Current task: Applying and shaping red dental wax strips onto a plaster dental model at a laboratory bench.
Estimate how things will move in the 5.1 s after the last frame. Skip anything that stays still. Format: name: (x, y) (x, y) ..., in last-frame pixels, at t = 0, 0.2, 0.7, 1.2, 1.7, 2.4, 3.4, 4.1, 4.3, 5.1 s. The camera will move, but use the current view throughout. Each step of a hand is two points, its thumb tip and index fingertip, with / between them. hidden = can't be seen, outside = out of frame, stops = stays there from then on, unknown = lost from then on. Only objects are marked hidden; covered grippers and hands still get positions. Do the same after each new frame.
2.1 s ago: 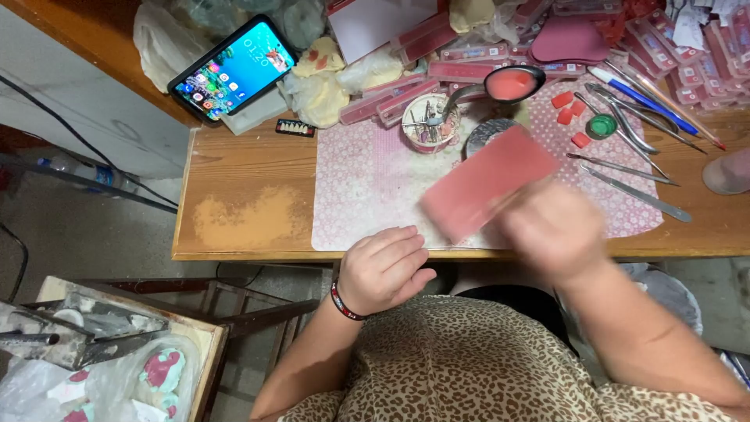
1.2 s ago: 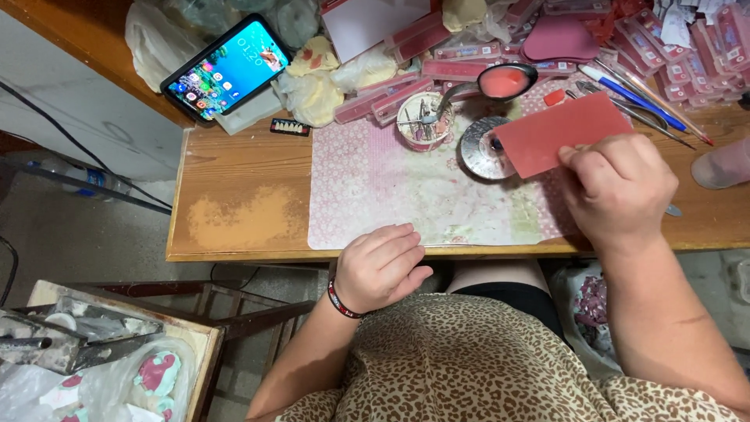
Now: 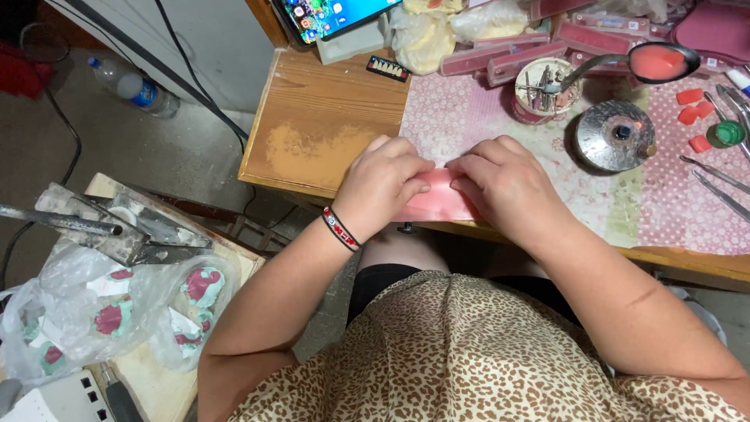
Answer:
red dental wax sheet: (438, 196) (437, 199) (444, 201) (494, 216) (531, 227) (675, 136) (655, 158) (633, 171) (635, 173) (721, 118)
left hand: (428, 187)/(428, 172) (431, 185)/(427, 183) (437, 197)/(432, 184) (475, 209)/(469, 203) (490, 215)/(481, 213) (515, 201)/(526, 174) (596, 263)/(569, 232) (592, 214)/(575, 185) (593, 224)/(567, 206) (483, 279)/(505, 268)
right hand: (458, 180)/(455, 168) (455, 184)/(460, 181) (461, 188)/(463, 177) (515, 213)/(519, 200) (579, 217)/(583, 211) (679, 149)/(685, 165) (655, 176)/(651, 196) (633, 196)/(628, 212) (633, 196)/(625, 214) (722, 119)/(727, 149)

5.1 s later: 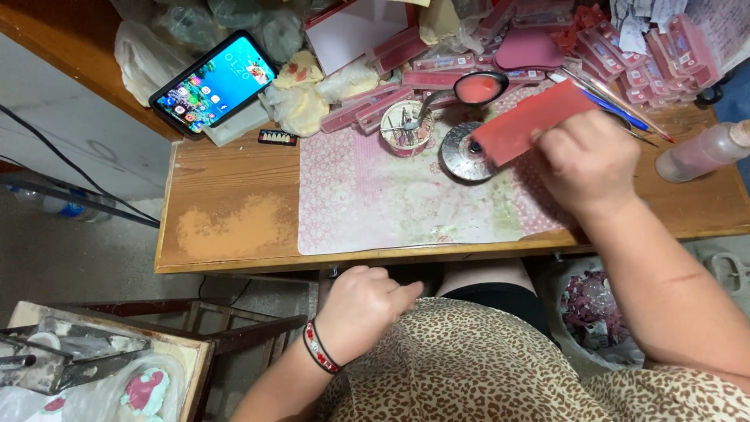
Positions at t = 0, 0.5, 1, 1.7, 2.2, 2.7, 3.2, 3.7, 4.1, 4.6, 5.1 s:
red dental wax sheet: (533, 122) (480, 164) (432, 205) (379, 233) (376, 237) (381, 238) (412, 239) (456, 246) (491, 171) (459, 175) (503, 130)
left hand: (405, 304)/(420, 288) (396, 294)/(390, 306) (390, 269)/(384, 255) (365, 229)/(367, 212) (367, 233)/(367, 221) (368, 241)/(360, 216) (374, 246)/(372, 236) (396, 251)/(392, 243) (378, 227)/(376, 207) (377, 224)/(376, 206) (374, 221)/(373, 210)
right hand: (533, 123)/(547, 144) (482, 186)/(496, 180) (446, 212)/(451, 213) (390, 217)/(389, 210) (388, 225)/(400, 229) (401, 233)/(403, 219) (452, 232)/(447, 217) (472, 275)/(464, 240) (498, 203)/(496, 194) (471, 197)/(475, 200) (504, 142)/(518, 151)

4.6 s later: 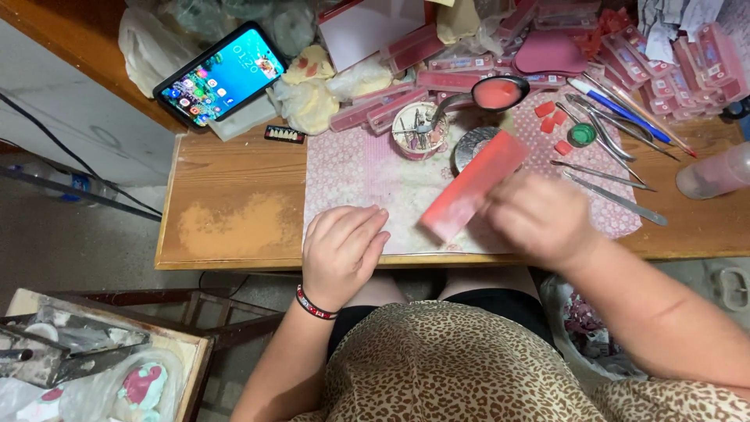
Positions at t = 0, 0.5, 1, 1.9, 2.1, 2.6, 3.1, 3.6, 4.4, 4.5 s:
red dental wax sheet: (475, 185) (522, 140) (545, 129) (478, 181) (427, 225) (385, 235) (386, 234) (385, 241) (402, 252) (406, 254)
left hand: (386, 232)/(386, 214) (384, 229)/(383, 218) (383, 231)/(383, 220) (380, 230)/(382, 215) (383, 230)/(390, 194) (376, 232)/(377, 219) (379, 231)/(374, 229) (374, 245)/(373, 239) (379, 265)/(375, 246) (383, 267)/(380, 246)
right hand: (486, 210)/(490, 212) (523, 153)/(537, 163) (541, 132)/(562, 155) (492, 201)/(497, 201) (430, 229)/(446, 225) (397, 226)/(399, 215) (403, 227)/(402, 220) (406, 235)/(409, 239) (440, 250)/(430, 234) (447, 250)/(435, 231)

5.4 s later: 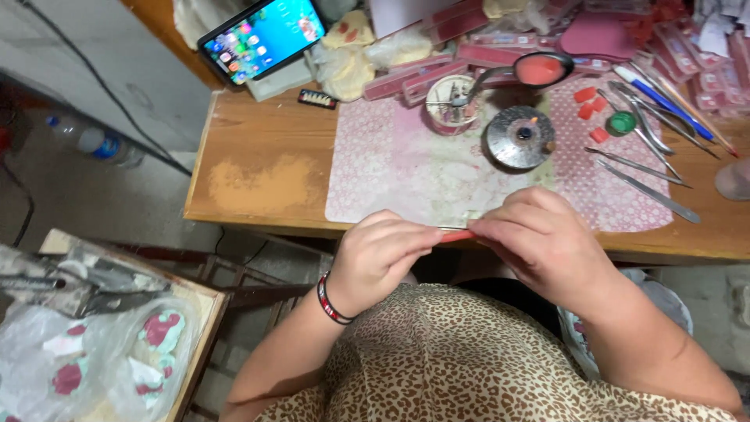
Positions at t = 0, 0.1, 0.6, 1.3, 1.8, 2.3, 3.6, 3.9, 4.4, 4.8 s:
red dental wax sheet: (455, 236) (457, 231) (591, 110) (589, 110) (513, 144) (496, 158) (385, 196) (384, 198) (391, 196) (393, 198)
left hand: (427, 246)/(438, 237) (425, 246)/(438, 238) (409, 216)/(420, 207) (410, 220)/(415, 212) (409, 222)/(416, 212) (407, 218)/(412, 211) (369, 195)/(373, 186) (376, 196)/(369, 199) (374, 197)/(372, 195) (370, 199)/(373, 196)
right hand: (479, 244)/(472, 223) (484, 236)/(475, 213) (601, 109)/(605, 112) (604, 99)/(609, 122) (533, 163)/(528, 147) (500, 163)/(506, 161) (400, 198)/(398, 186) (397, 197)/(403, 196) (410, 192)/(416, 199) (414, 194)/(422, 201)

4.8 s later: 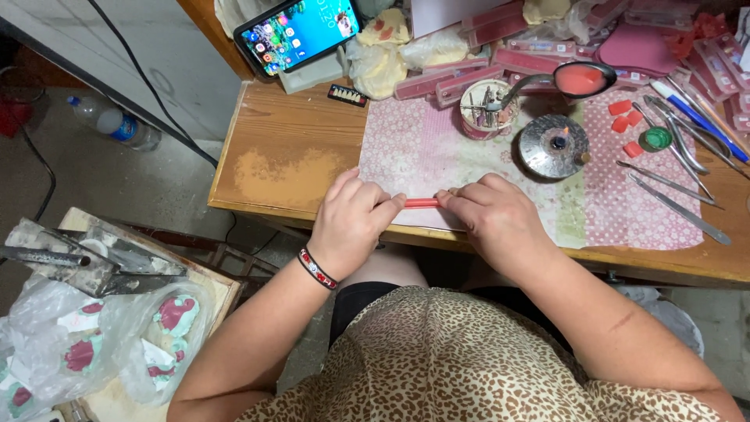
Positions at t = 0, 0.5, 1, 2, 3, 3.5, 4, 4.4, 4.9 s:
red dental wax sheet: (421, 203) (430, 206) (439, 206) (448, 210) (435, 209) (430, 209) (432, 213) stops
left hand: (398, 202)/(400, 199) (424, 211)/(422, 190) (437, 208)/(429, 193) (451, 213)/(439, 199) (420, 219)/(421, 200) (402, 215)/(407, 199) (429, 223)/(430, 206) (425, 226)/(424, 208) (411, 227)/(412, 206)
right hand: (442, 200)/(449, 208) (442, 204)/(433, 195) (445, 211)/(442, 201) (451, 213)/(448, 206) (455, 210)/(451, 202) (461, 210)/(453, 199) (437, 216)/(440, 193) (443, 221)/(462, 214) (451, 221)/(469, 210)

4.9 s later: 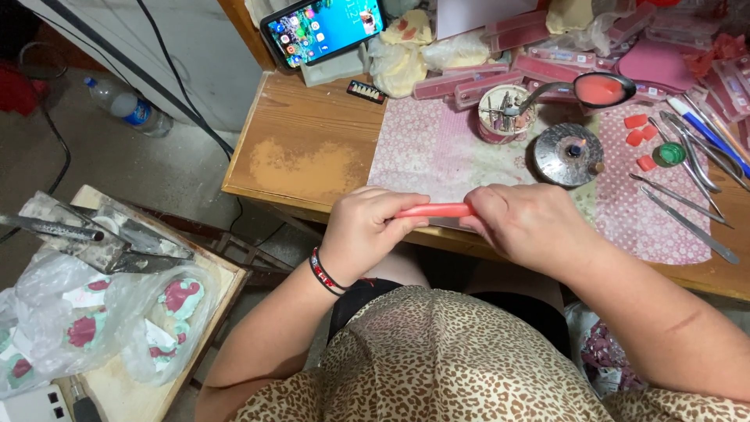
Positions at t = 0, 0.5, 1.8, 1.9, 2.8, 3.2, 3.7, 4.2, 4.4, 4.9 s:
red dental wax sheet: (443, 210) (448, 211) (439, 215) (437, 216) (377, 199) (425, 211) (433, 206) (442, 217) (443, 218) (437, 220)
left hand: (424, 220)/(427, 199) (411, 222)/(410, 198) (430, 226)/(428, 208) (426, 229)/(425, 209) (367, 212)/(365, 192) (407, 224)/(408, 202) (412, 219)/(412, 198) (438, 227)/(439, 207) (431, 228)/(431, 209) (414, 233)/(414, 214)
right hand: (464, 216)/(482, 208) (462, 223)/(481, 215) (445, 225)/(465, 218) (445, 227)/(469, 219) (481, 220)/(502, 202) (453, 218)/(447, 196) (466, 213)/(465, 191) (456, 223)/(465, 209) (460, 223)/(470, 210) (459, 227)/(472, 213)

